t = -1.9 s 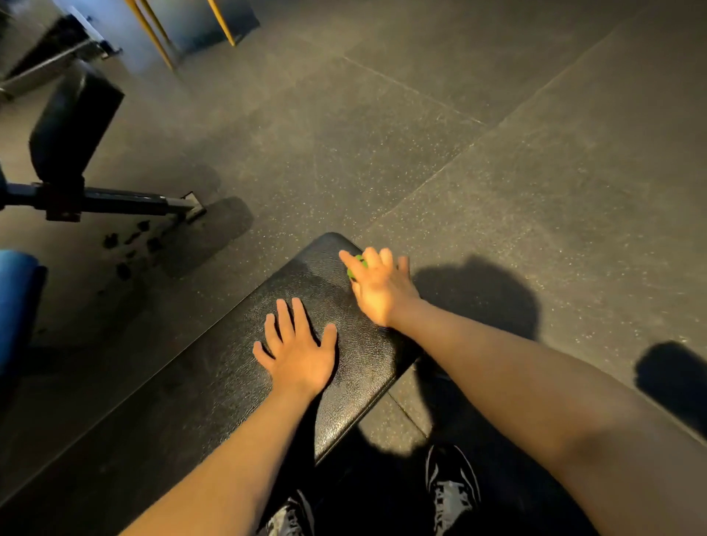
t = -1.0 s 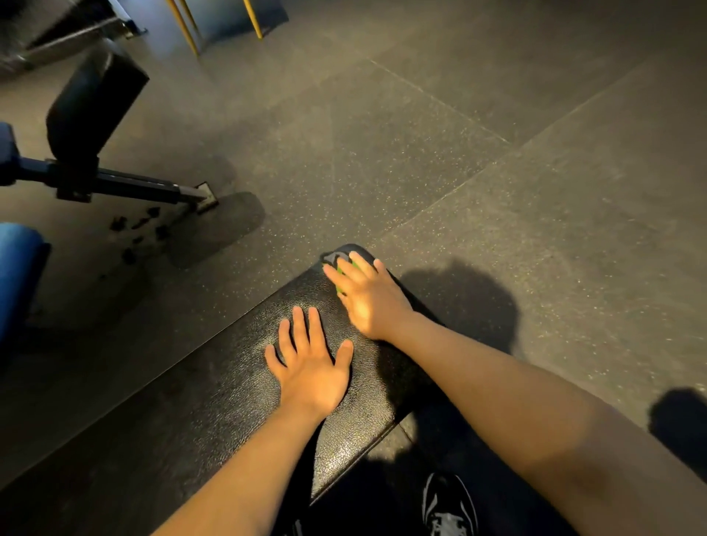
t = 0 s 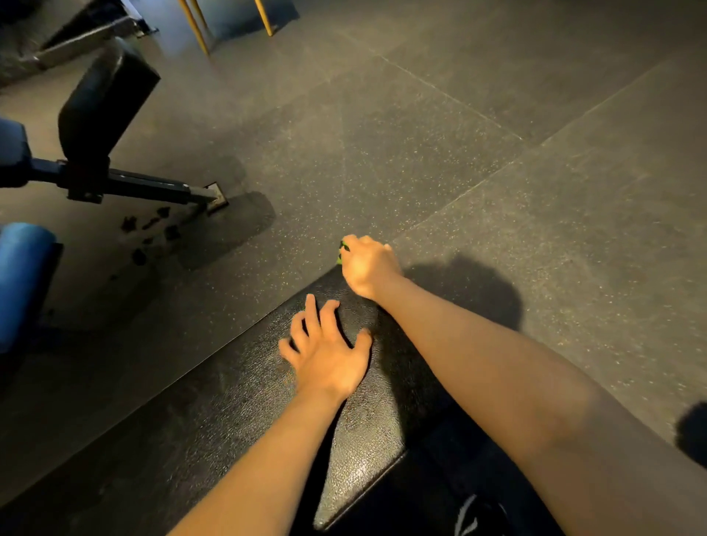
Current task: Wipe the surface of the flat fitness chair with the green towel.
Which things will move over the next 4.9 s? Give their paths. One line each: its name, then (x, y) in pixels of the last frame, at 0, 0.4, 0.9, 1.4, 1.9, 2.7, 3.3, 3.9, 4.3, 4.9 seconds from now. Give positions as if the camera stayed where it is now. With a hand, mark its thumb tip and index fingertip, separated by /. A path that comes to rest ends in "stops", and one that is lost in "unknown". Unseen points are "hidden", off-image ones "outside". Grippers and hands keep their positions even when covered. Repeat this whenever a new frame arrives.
green towel: (342, 254) (385, 266) (460, 335) (379, 254) (352, 261) (341, 256) (334, 252) hidden hidden (195, 350)
left hand: (363, 327)/(335, 299) (397, 310)/(371, 275) (435, 342)/(420, 287) (328, 323)/(295, 283) (261, 351)/(253, 305) (279, 344)/(248, 322) (272, 342)/(249, 319) (250, 350)/(236, 329) (239, 349)/(228, 324) (180, 404)/(164, 375)
right hand: (345, 252)/(343, 252) (401, 255)/(391, 257) (482, 338)/(471, 340) (380, 255)/(381, 250) (314, 273)/(311, 277) (325, 260)/(326, 269) (343, 251)/(340, 249) (236, 329)/(234, 329) (328, 266)/(325, 272) (186, 349)/(187, 348)

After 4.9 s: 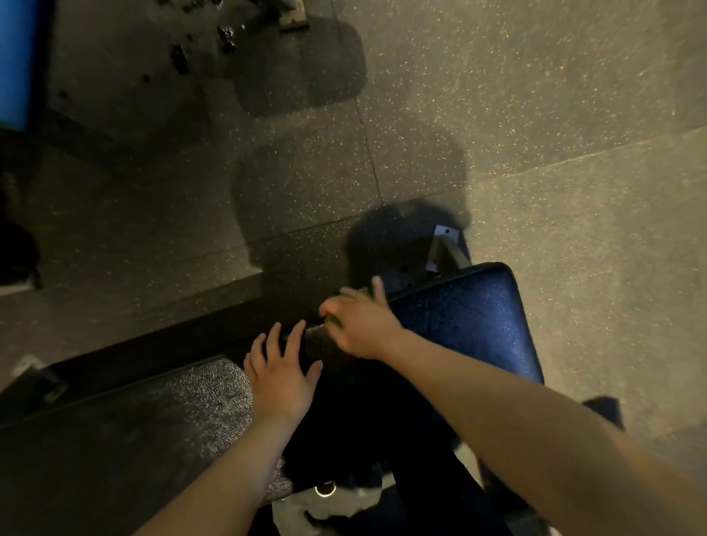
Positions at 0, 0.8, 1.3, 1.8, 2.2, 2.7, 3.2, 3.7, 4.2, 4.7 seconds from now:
green towel: (336, 318) (334, 315) (333, 314) (213, 356) (280, 328) (141, 376) (130, 382) (95, 388) outside outside
left hand: (319, 358)/(297, 321) (266, 380)/(241, 338) (232, 394)/(204, 353) (214, 403)/(194, 357) (192, 409)/(188, 364) (103, 427)/(68, 395) (92, 438)/(48, 405) (63, 447)/(19, 415) outside outside
right hand: (331, 319)/(323, 307) (260, 345)/(251, 328) (342, 315)/(334, 302) (218, 364)/(207, 344) (289, 333)/(285, 323) (148, 374)/(139, 365) (142, 386)/(132, 373) (98, 392)/(96, 369) outside outside

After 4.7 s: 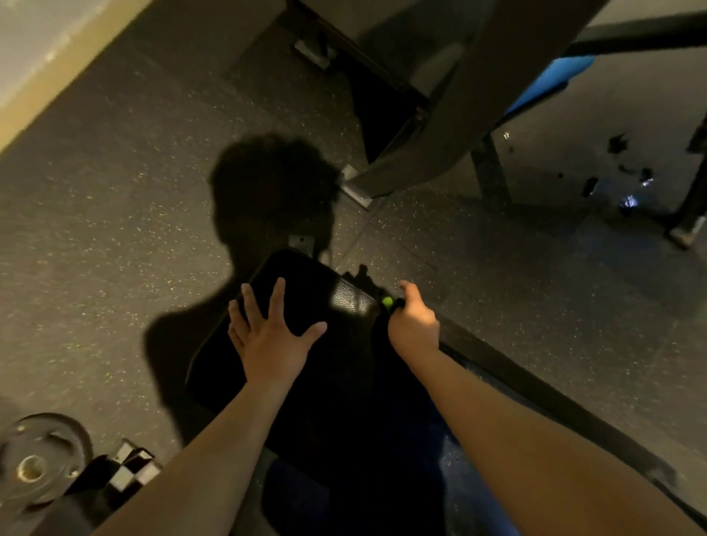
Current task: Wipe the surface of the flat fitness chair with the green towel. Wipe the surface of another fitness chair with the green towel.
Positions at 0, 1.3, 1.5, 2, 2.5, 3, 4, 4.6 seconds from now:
green towel: (390, 303) outside hidden hidden hidden hidden hidden hidden
left hand: (323, 321)/(278, 277) outside unknown
right hand: (401, 304)/(398, 281) outside unknown

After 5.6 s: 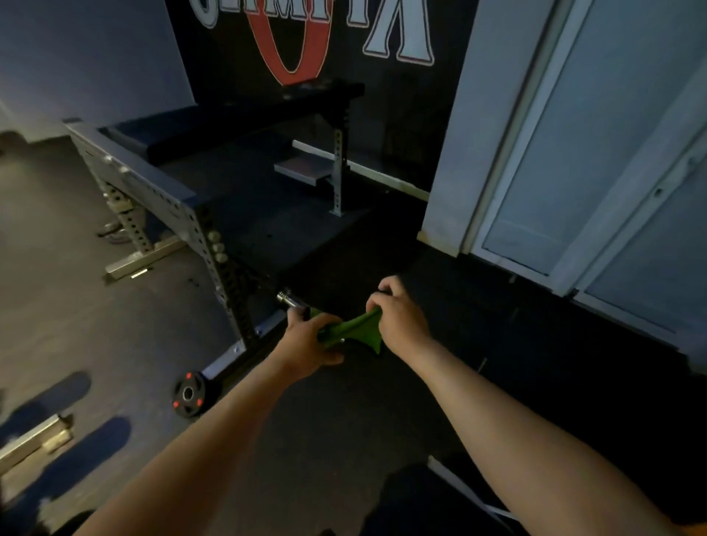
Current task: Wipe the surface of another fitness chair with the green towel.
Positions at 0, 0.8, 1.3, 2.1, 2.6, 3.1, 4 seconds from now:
green towel: (352, 330) (376, 179) (365, 144) (302, 104) (239, 98) (182, 94) (112, 103)
left hand: (340, 355)/(337, 318) (360, 169)/(362, 169) (351, 140)/(352, 138) (298, 100)/(296, 103) (238, 95)/(230, 98) (180, 96)/(169, 91) (115, 107)/(111, 101)
right hand: (379, 311)/(370, 310) (389, 180)/(380, 169) (379, 137)/(373, 136) (306, 103)/(303, 101) (247, 94)/(242, 97) (187, 90)/(180, 89) (129, 105)/(119, 103)

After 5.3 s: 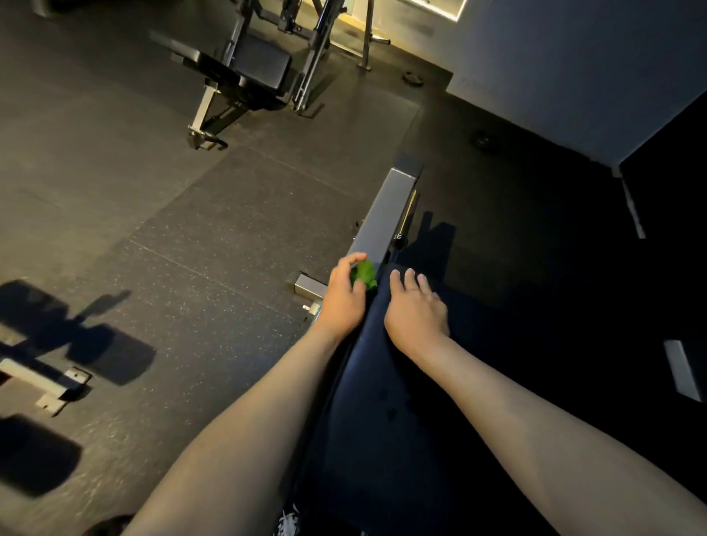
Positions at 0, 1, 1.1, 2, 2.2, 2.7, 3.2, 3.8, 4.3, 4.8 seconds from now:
green towel: (365, 274) (363, 286) (365, 264) (355, 315) (352, 280) (362, 274) (343, 307) (381, 269) (345, 327) (363, 291)
left hand: (359, 281)/(364, 259) (356, 284)/(359, 285) (360, 266)/(363, 257) (348, 314)/(351, 321) (346, 288)/(352, 272) (376, 270)/(373, 280) (360, 303)/(354, 315) (378, 267)/(384, 266) (350, 324)/(350, 334) (372, 290)/(373, 287)
right hand: (400, 299)/(400, 265) (398, 295)/(400, 264) (396, 296)/(398, 264) (396, 299)/(398, 268) (394, 298)/(396, 267) (394, 294)/(396, 267) (396, 304)/(397, 273) (392, 294)/(394, 269) (394, 314)/(395, 284) (389, 314)/(393, 287)

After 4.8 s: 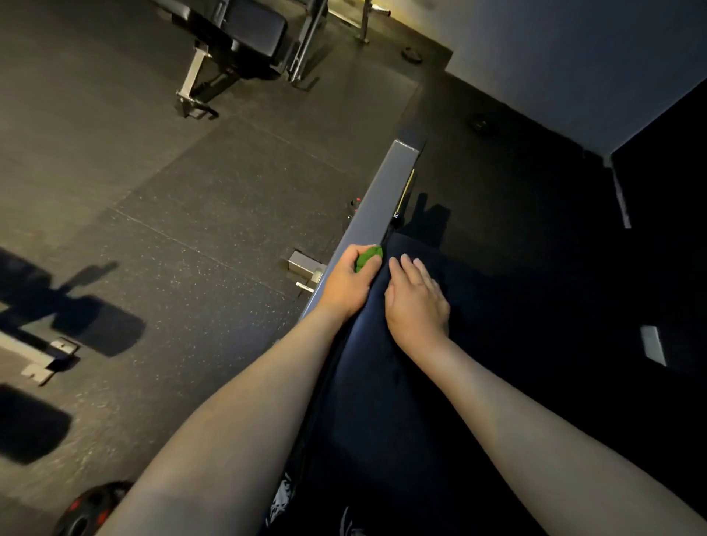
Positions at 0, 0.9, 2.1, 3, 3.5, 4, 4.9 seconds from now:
green towel: (368, 259) (324, 384) (345, 443) (351, 465) (306, 433) (374, 506) (390, 398)
left hand: (377, 258)/(379, 254) (323, 381)/(320, 397) (351, 459)/(354, 436) (357, 485)/(345, 477) (310, 446)/(297, 428) (368, 518)/(370, 511) (374, 457)/(326, 399)
right hand: (394, 281)/(398, 256) (378, 373)/(372, 338) (387, 432)/(368, 398) (407, 444)/(392, 431) (406, 443)/(391, 427) (407, 448)/(388, 434) (411, 387)/(390, 357)

